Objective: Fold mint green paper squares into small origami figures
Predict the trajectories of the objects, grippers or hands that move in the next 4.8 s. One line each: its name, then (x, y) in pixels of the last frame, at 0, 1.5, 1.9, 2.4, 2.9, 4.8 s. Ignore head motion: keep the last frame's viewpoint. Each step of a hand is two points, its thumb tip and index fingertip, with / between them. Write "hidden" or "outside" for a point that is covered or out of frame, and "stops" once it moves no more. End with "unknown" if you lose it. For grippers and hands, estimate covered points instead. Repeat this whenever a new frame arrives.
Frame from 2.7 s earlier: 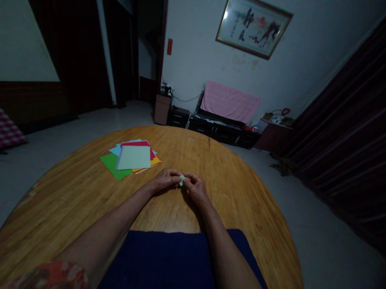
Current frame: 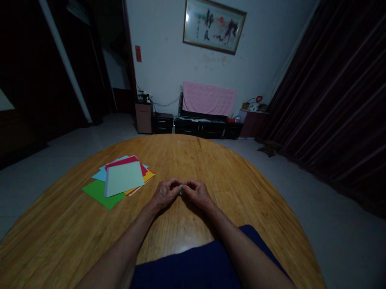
mint green origami boat: (181, 191) (182, 189) (182, 185) (182, 183) (182, 181) (190, 184)
left hand: (182, 187)/(183, 188) (179, 185)/(180, 186) (176, 182)/(176, 182) (177, 179)/(174, 179) (178, 178)/(175, 178) (186, 183)/(184, 188)
right hand: (182, 187)/(182, 190) (186, 183)/(185, 187) (189, 181)/(187, 184) (190, 184)/(187, 180) (182, 185)/(186, 183) (186, 186)/(186, 181)

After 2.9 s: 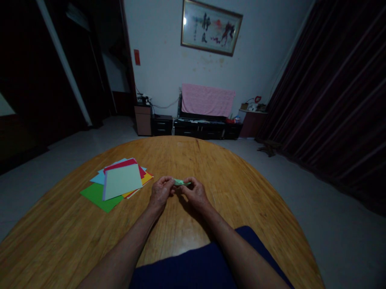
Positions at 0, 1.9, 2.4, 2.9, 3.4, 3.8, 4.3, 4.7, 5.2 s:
mint green origami boat: (180, 182) (188, 186) (183, 184) stops
left hand: (176, 180)/(173, 180) (184, 185)/(182, 189) (184, 189)/(184, 187) (184, 191)/(184, 188) (183, 187)/(182, 190) stops
right hand: (180, 187)/(184, 184) (184, 187)/(184, 182) (188, 184)/(187, 180) (187, 187)/(186, 183) (186, 185)/(184, 187) (187, 184)/(185, 187) (188, 183)/(186, 187) (185, 188)/(184, 185) (186, 186)/(184, 183)

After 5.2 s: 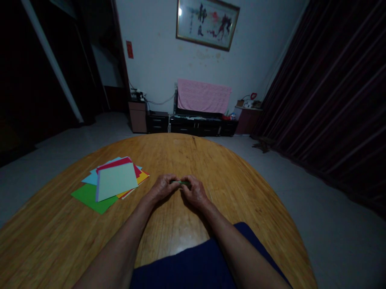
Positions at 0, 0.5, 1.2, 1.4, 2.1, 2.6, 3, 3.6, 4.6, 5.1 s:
mint green origami boat: (182, 184) (179, 185) (179, 185) (180, 180) stops
left hand: (181, 184)/(180, 186) (176, 185)/(177, 185) (179, 183)/(180, 183) (179, 179)/(180, 173) (180, 179)/(180, 168) (179, 179)/(179, 167) (180, 181)/(179, 166) (180, 179)/(179, 165) (181, 178)/(181, 169) (181, 177)/(184, 174)

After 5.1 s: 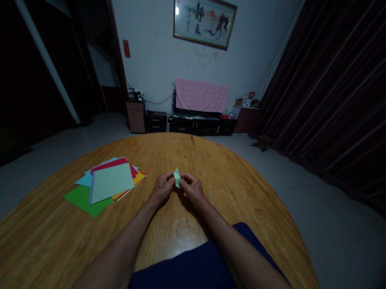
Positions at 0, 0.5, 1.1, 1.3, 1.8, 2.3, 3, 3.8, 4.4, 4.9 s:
mint green origami boat: (177, 177) (177, 178) (176, 176) (176, 176) (179, 182) (180, 184) (179, 184) (180, 184) (179, 184) (186, 177)
left hand: (179, 177)/(182, 174) (179, 178)/(183, 178) (182, 179)/(180, 171) (180, 180)/(178, 173) (175, 182)/(177, 183) (174, 185)/(178, 186) (172, 184)/(174, 185) (171, 184)/(173, 181) (169, 183)/(168, 185) (177, 176)/(177, 177)
right hand: (179, 181)/(177, 178) (179, 182)/(178, 179) (179, 180)/(179, 175) (181, 181)/(180, 177) (187, 184)/(182, 183) (187, 185)/(182, 185) (189, 184)/(186, 185) (193, 185)/(189, 181) (192, 184)/(189, 185) (196, 176)/(193, 176)

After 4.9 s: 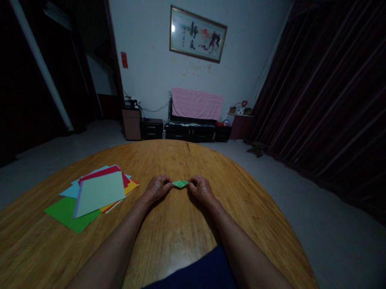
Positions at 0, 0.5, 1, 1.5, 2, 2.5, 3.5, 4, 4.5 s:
mint green origami boat: (180, 185) (183, 178) (187, 170) (188, 165) (189, 161) (190, 159) stops
left hand: (171, 183)/(171, 185) (174, 178)/(174, 180) (176, 175)/(177, 176) (182, 171)/(185, 167) (183, 167)/(185, 166) (185, 166)/(187, 164) (189, 164)/(189, 163) stops
right hand: (191, 184)/(188, 184) (193, 178)/(190, 179) (196, 169)/(194, 171) (196, 165)/(194, 166) (196, 161)/(194, 162) (198, 159)/(196, 159) (199, 158)/(198, 158) (200, 158)/(198, 156) (201, 157)/(199, 155)

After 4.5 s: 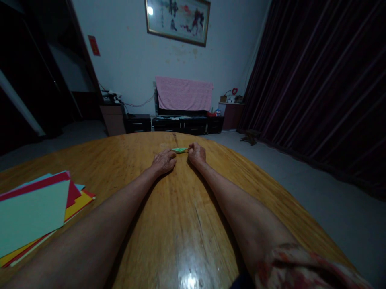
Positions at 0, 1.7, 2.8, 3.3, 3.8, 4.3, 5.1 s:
mint green paper square: (31, 213) (31, 213) (31, 213) (31, 213) (31, 213) (40, 212) (52, 211)
left hand: (175, 159)/(178, 157) (175, 159)/(176, 160) (97, 197)/(101, 192) (54, 216)/(63, 211) (63, 204)/(55, 208) (54, 206)/(50, 204) (47, 203)/(50, 196)
right hand: (191, 148)/(188, 146) (194, 148)/(194, 144) (139, 186)/(130, 183) (135, 193)/(126, 191) (134, 194)/(124, 193) (106, 209)/(96, 205) (53, 227)/(56, 231)

